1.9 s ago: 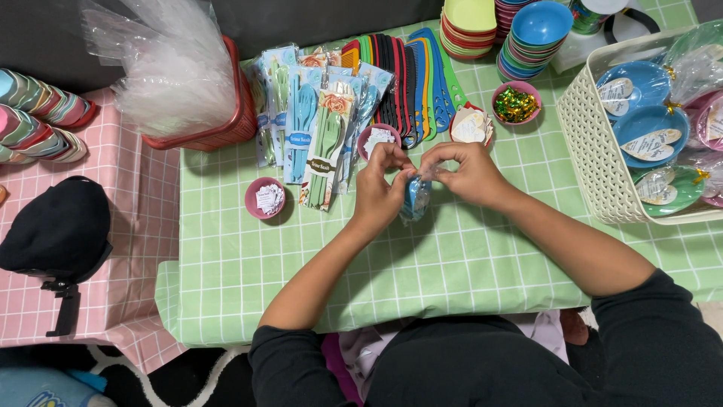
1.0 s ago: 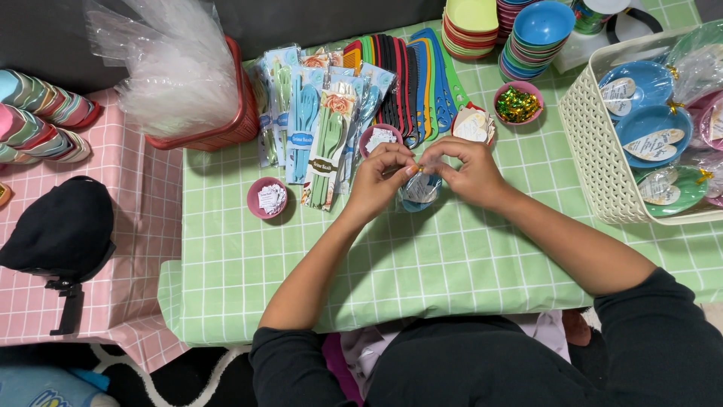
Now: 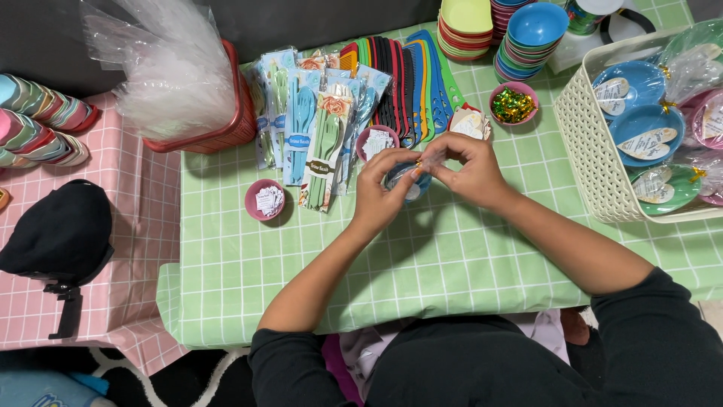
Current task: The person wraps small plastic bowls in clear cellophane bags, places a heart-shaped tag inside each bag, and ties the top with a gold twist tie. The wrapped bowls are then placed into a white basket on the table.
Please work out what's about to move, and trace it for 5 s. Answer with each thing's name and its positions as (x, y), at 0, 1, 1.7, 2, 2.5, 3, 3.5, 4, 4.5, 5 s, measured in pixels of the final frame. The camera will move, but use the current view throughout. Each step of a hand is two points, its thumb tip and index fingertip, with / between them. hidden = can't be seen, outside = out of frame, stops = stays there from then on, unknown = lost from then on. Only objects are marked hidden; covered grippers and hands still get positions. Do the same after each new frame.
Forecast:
blue bowl wrapped in cellophane with heart tag and gold tie: (409, 182) (411, 188) (408, 185) (413, 188) (416, 189) (418, 194) (414, 189) (412, 188) (409, 200) (418, 228)
left hand: (417, 169)/(421, 157) (428, 172)/(413, 162) (417, 165)/(410, 156) (416, 165)/(409, 157) (416, 167)/(409, 163) (419, 172)/(414, 166) (420, 171)/(416, 168) (415, 169)/(414, 167) (410, 182)/(409, 176) (411, 202)/(408, 202)
right hand: (419, 165)/(420, 157) (423, 155)/(423, 150) (422, 163)/(418, 146) (418, 168)/(418, 146) (419, 167)/(415, 150) (421, 173)/(412, 161) (420, 166)/(420, 164) (420, 166)/(422, 164) (417, 177)/(417, 177) (413, 194)/(411, 201)

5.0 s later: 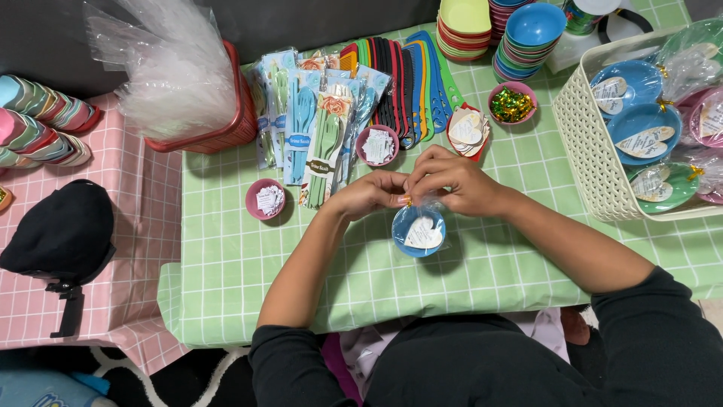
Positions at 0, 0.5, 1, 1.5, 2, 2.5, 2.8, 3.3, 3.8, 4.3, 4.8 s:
blue bowl wrapped in cellophane with heart tag and gold tie: (419, 228) (418, 225) (409, 182) (426, 183) (429, 193) (441, 207) (440, 214) (438, 225) (438, 220) (438, 213) (427, 211)
left hand: (412, 203)/(409, 203) (419, 195)/(414, 195) (416, 170)/(414, 153) (420, 168)/(428, 159) (433, 170)/(422, 161) (448, 182)/(439, 179) (448, 191)/(438, 191) (441, 196)/(435, 197) (440, 194)/(436, 196) (432, 183)/(430, 180) (415, 175)/(422, 171)
right hand: (415, 195)/(412, 201) (412, 193)/(411, 200) (425, 158)/(419, 149) (429, 154)/(428, 148) (430, 158)/(427, 140) (446, 160)/(449, 147) (440, 163)/(445, 152) (426, 187)/(422, 181) (419, 179)/(418, 177) (431, 173)/(433, 151) (433, 180)/(431, 164)

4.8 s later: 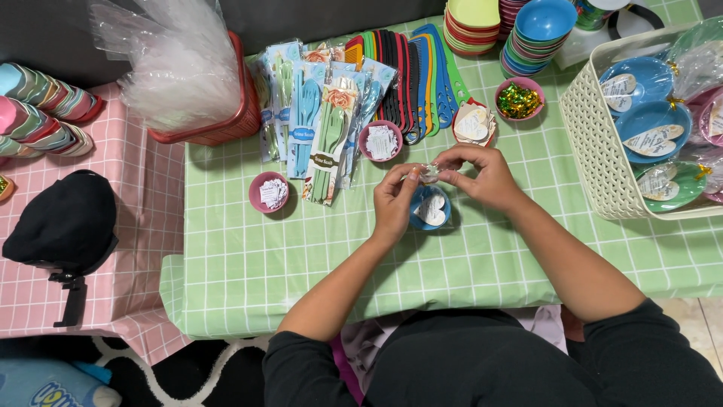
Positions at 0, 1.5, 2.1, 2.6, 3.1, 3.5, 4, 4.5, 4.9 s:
blue bowl wrapped in cellophane with heart tag and gold tie: (429, 207) (432, 221) (453, 189) (608, 189) outside (701, 187) (721, 185) stops
small blue plastic bowl: (546, 18) (546, 18) (546, 18) (546, 18) (546, 18) (546, 18) (546, 18) (546, 18) (569, 6)
left hand: (417, 170)/(425, 166) (415, 174)/(414, 181) (401, 170)/(410, 154) (425, 195)/(428, 187) (423, 203)/(425, 199) (421, 203)/(424, 201) (420, 200)/(423, 198) (412, 191)/(416, 190) (412, 192)/(416, 193)
right hand: (436, 176)/(435, 159) (420, 207)/(414, 163) (449, 166)/(449, 133) unknown

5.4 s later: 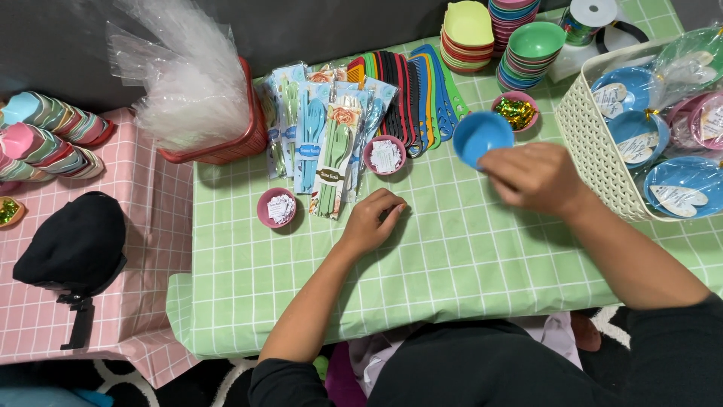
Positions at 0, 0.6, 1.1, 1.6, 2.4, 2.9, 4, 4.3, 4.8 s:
small blue plastic bowl: (482, 139) (471, 202) (477, 193) (498, 178) (514, 175) (514, 175) (514, 175) (514, 175) (506, 177)
clear cellophane bag: hidden hidden hidden (135, 111) (425, 229) (435, 209) (430, 225) (432, 219) (436, 222)
left hand: (402, 206)/(406, 206) (269, 152)/(272, 148) (178, 133)/(183, 131) (110, 141)/(122, 100) (403, 195)/(417, 158) (408, 178)/(401, 165) (418, 193)/(410, 198) (418, 193)/(413, 199) (421, 196)/(418, 199)
right hand: (491, 165)/(483, 162) (463, 224)/(476, 226) (467, 216)/(474, 215) (483, 201)/(495, 199) (453, 205)/(444, 174) (436, 173)/(433, 148) (428, 183)/(438, 196) (469, 147)/(465, 135) (520, 154)/(522, 161)

